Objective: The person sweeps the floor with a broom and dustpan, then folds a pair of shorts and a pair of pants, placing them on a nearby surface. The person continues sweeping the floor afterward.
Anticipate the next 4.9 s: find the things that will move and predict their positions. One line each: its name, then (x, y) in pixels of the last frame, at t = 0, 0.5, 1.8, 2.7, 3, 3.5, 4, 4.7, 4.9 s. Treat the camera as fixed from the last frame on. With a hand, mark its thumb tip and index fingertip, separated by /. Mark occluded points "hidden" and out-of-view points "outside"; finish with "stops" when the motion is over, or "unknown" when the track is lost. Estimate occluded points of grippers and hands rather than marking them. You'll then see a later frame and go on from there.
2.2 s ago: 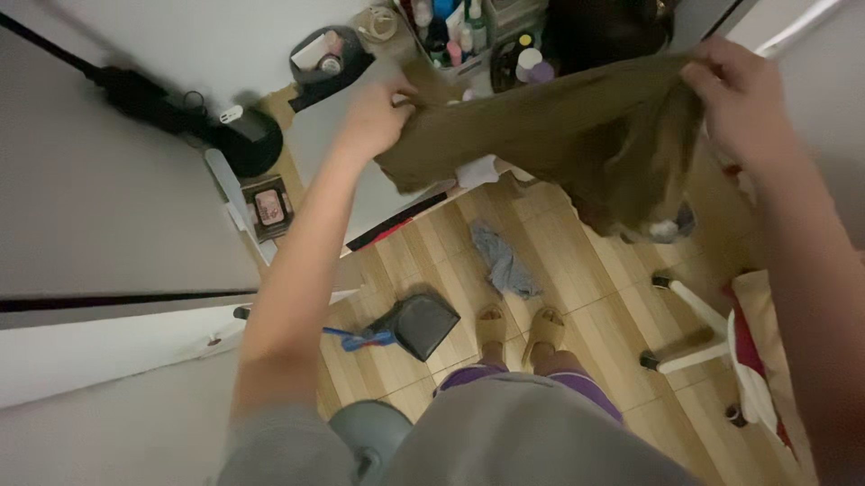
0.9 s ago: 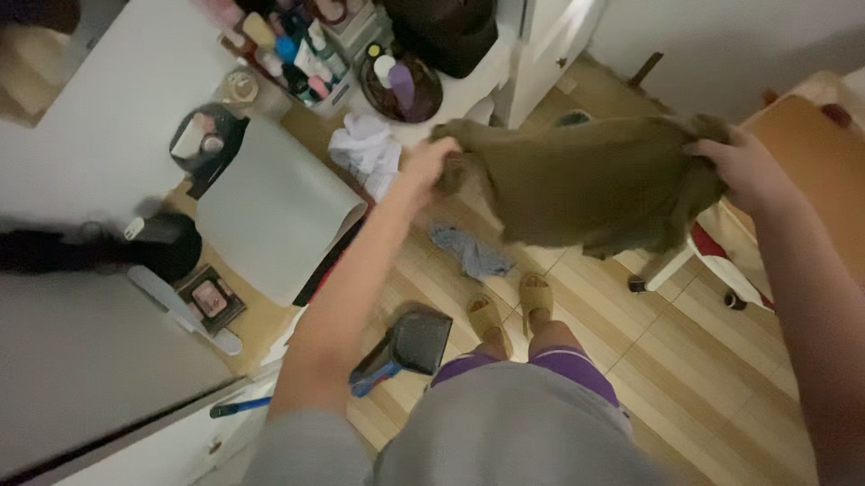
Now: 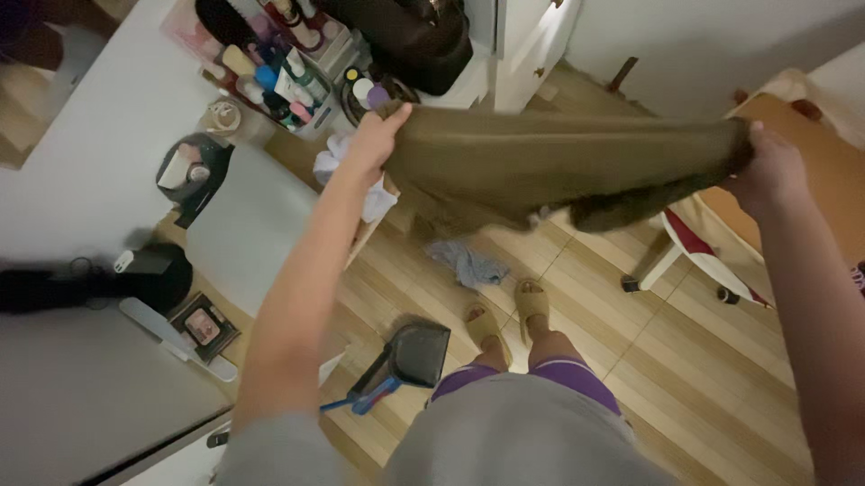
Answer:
olive green garment: (561, 165) (543, 165) (527, 111) (349, 201) (211, 177) (173, 195) (263, 223) (269, 205) (269, 205)
left hand: (408, 103)/(410, 113) (401, 152)/(382, 138) (313, 85)/(298, 76) (311, 238)/(295, 186) (140, 222)/(111, 190) (194, 287)/(182, 282) (226, 275)/(218, 271) (380, 260)/(375, 241) (453, 263)/(450, 257)
right hand: (712, 163)/(742, 126) (709, 101)/(701, 109) (695, 27)/(685, 27) (340, 142)/(314, 115) (199, 77)/(185, 51) (291, 158)/(272, 151) (293, 164)/(277, 150) (382, 187)/(386, 181) (482, 228)/(484, 222)

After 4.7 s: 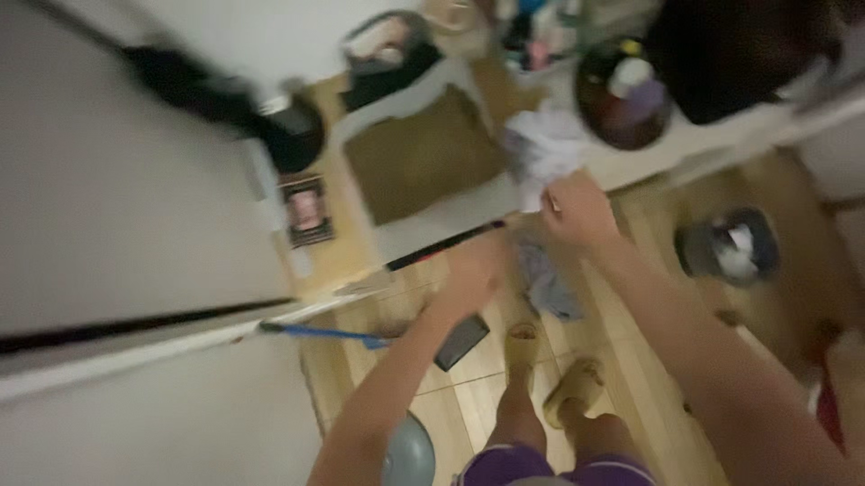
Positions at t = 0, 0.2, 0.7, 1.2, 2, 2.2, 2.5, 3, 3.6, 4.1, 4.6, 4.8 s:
blue plaid shorts: (545, 277) (545, 277) (541, 272) (558, 287) (579, 303) (557, 279) (535, 290) (622, 265) (603, 241) (597, 222) (615, 180) (677, 144)
left hand: (491, 271)/(497, 249) (544, 306)/(543, 296) (535, 262)/(520, 253) (556, 276)/(553, 275) (563, 318)/(574, 307) (519, 302)/(534, 287) (484, 266)/(488, 233) (581, 244)/(585, 224) (522, 231)/(493, 223) (496, 225)/(489, 219) (460, 163)/(475, 147) (451, 161)/(479, 142)
right hand: (545, 205)/(552, 201) (597, 293)/(601, 287) (563, 285)/(566, 276) (571, 283)/(569, 284) (596, 250)/(574, 252) (589, 236)/(561, 241) (588, 246)/(561, 231) (674, 206)/(658, 214) (715, 201)/(733, 170) (744, 175)/(721, 177) (825, 113)/(795, 98) (859, 145)/(804, 149)

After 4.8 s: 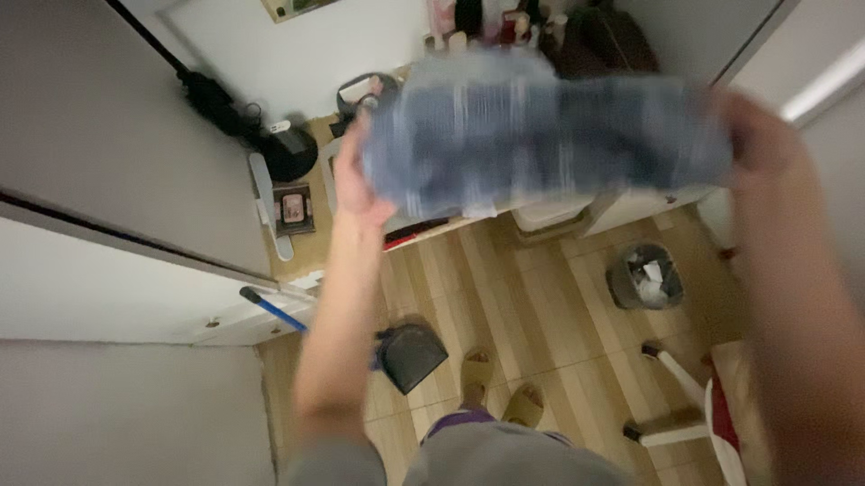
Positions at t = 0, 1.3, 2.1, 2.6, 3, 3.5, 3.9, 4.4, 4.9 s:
blue plaid shorts: (541, 135) (503, 241) (508, 195) (511, 173) (518, 183) (512, 226) (490, 222) (378, 90) (366, 124)
left hand: (381, 129)/(400, 116) (445, 241)/(434, 240) (434, 167)/(424, 158) (432, 128)/(425, 122) (441, 131)/(434, 127) (515, 206)/(522, 194) (458, 205)/(458, 178) (367, 70)/(330, 24) (374, 174)/(364, 151)
right hand: (651, 138)/(624, 144) (605, 244)/(602, 223) (602, 174)/(603, 158) (587, 138)/(575, 103) (574, 135)/(585, 134) (513, 178)/(525, 179) (502, 185)/(489, 175) (366, 7)/outside (437, 137)/(416, 127)

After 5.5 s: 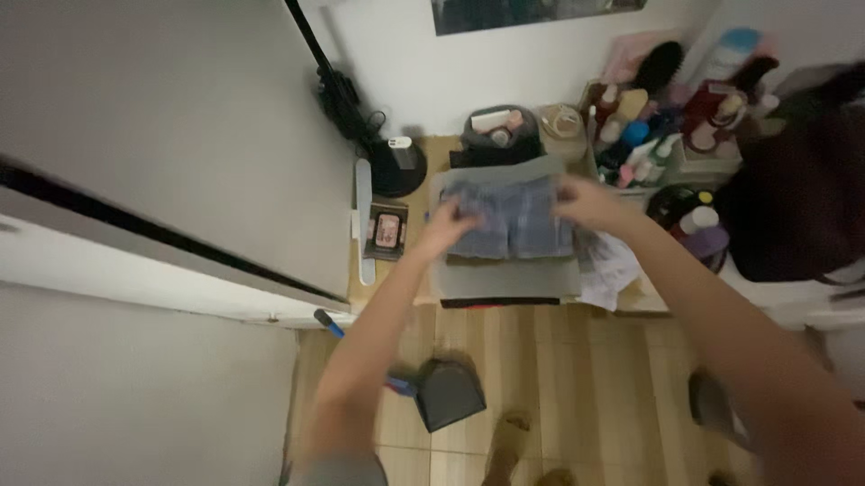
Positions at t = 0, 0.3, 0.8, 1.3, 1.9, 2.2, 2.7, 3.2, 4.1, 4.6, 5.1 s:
blue broom: (338, 335) (338, 335) (338, 335) (338, 335) (325, 363) (360, 367) (499, 401) (597, 304) (684, 426) (723, 456) outside
black dustpan: (447, 393) (447, 393) (447, 393) (447, 393) (446, 386) (448, 405) (530, 370) (602, 399) (599, 407) (607, 416) (636, 457)
left hand: (483, 219)/(473, 206) (475, 223)/(461, 210) (452, 249)/(449, 233) (354, 352)/(350, 352) (304, 345)/(324, 341) (316, 357)/(333, 361) (435, 453)/(435, 452) (546, 311)/(537, 303) (566, 460)/(556, 437) (587, 477)/(576, 468) outside
right hand: (547, 216)/(549, 185) (545, 214)/(567, 189) (555, 242)/(560, 222) (523, 378)/(523, 359) (413, 421)/(406, 414) (458, 416)/(436, 400) (609, 454)/(623, 458) (690, 475)/outside (666, 469)/(672, 477) outside outside

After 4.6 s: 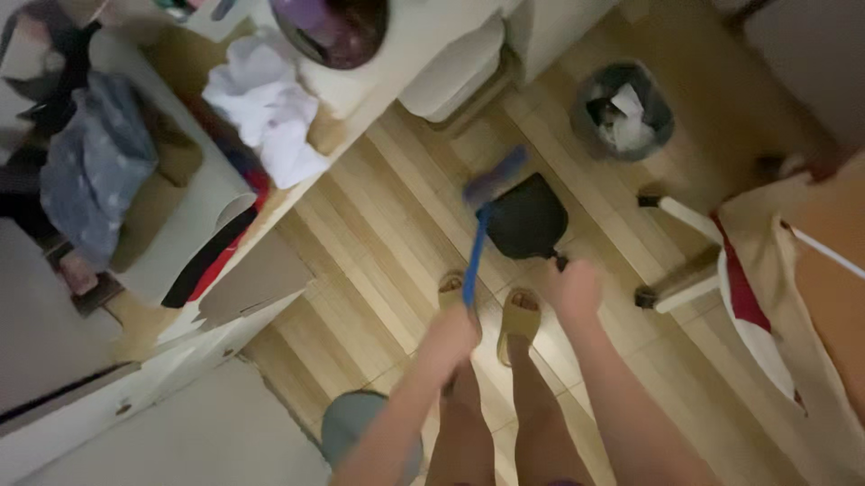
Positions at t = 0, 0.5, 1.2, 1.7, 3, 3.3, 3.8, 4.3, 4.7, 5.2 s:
blue broom: (476, 259) (530, 259) (529, 276) (529, 270) (524, 289) (432, 265) (535, 312) (373, 278) (535, 297) (359, 336)
black dustpan: (526, 217) (575, 228) (584, 227) (580, 227) (568, 229) (558, 234) (555, 238) (544, 232) (552, 237) (527, 242)
left hand: (466, 325)/(460, 321) (546, 324)/(541, 323) (499, 351)/(493, 321) (522, 341)/(519, 313) (525, 376)/(510, 347) (403, 332)/(398, 322) (546, 386)/(543, 385) (374, 335)/(368, 339) (559, 368)/(552, 361) (364, 393)/(360, 387)
right hand: (550, 265)/(564, 281) (597, 270)/(609, 271) (601, 269)/(607, 272) (599, 270)/(606, 275) (599, 281)/(602, 275) (602, 286)/(605, 277) (587, 285)/(593, 275) (597, 279)/(600, 265) (585, 274)/(591, 263) (584, 277)/(591, 269)

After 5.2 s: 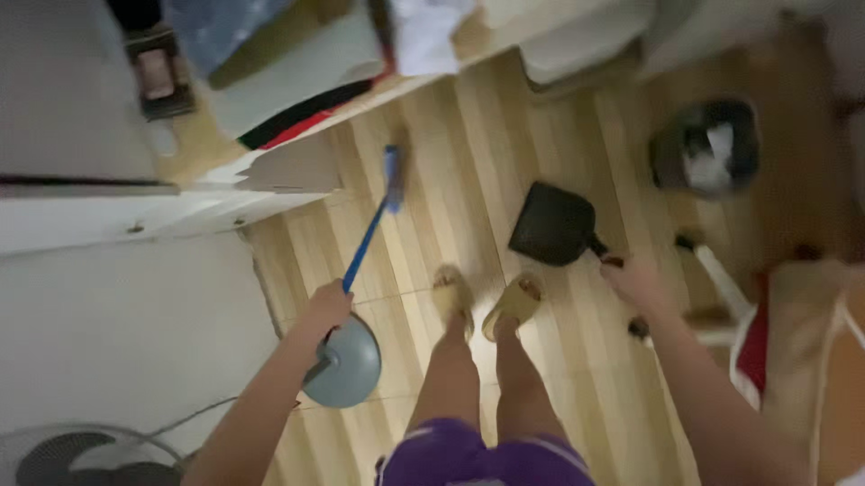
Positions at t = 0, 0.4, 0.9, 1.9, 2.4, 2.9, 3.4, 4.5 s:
blue broom: (366, 243) (438, 268) (345, 284) (388, 412) (525, 338) (393, 421) (355, 387) (482, 398)
black dustpan: (553, 225) (508, 233) (497, 224) (470, 273) (483, 274) (464, 268) (485, 269) (540, 350)
left hand: (353, 295)/(349, 290) (489, 333)/(486, 322) (340, 367)/(339, 366) (413, 480)/(409, 478) (566, 410)/(551, 409) outside (367, 469)/(367, 465) (459, 476)/(453, 453)
right hand: (603, 272)/(610, 269) (545, 262)/(555, 255) (560, 248)/(575, 254) (544, 271)/(546, 258) (542, 282)/(541, 266) (569, 278)/(564, 265) (613, 328)/(604, 317) (557, 412)/(559, 407)

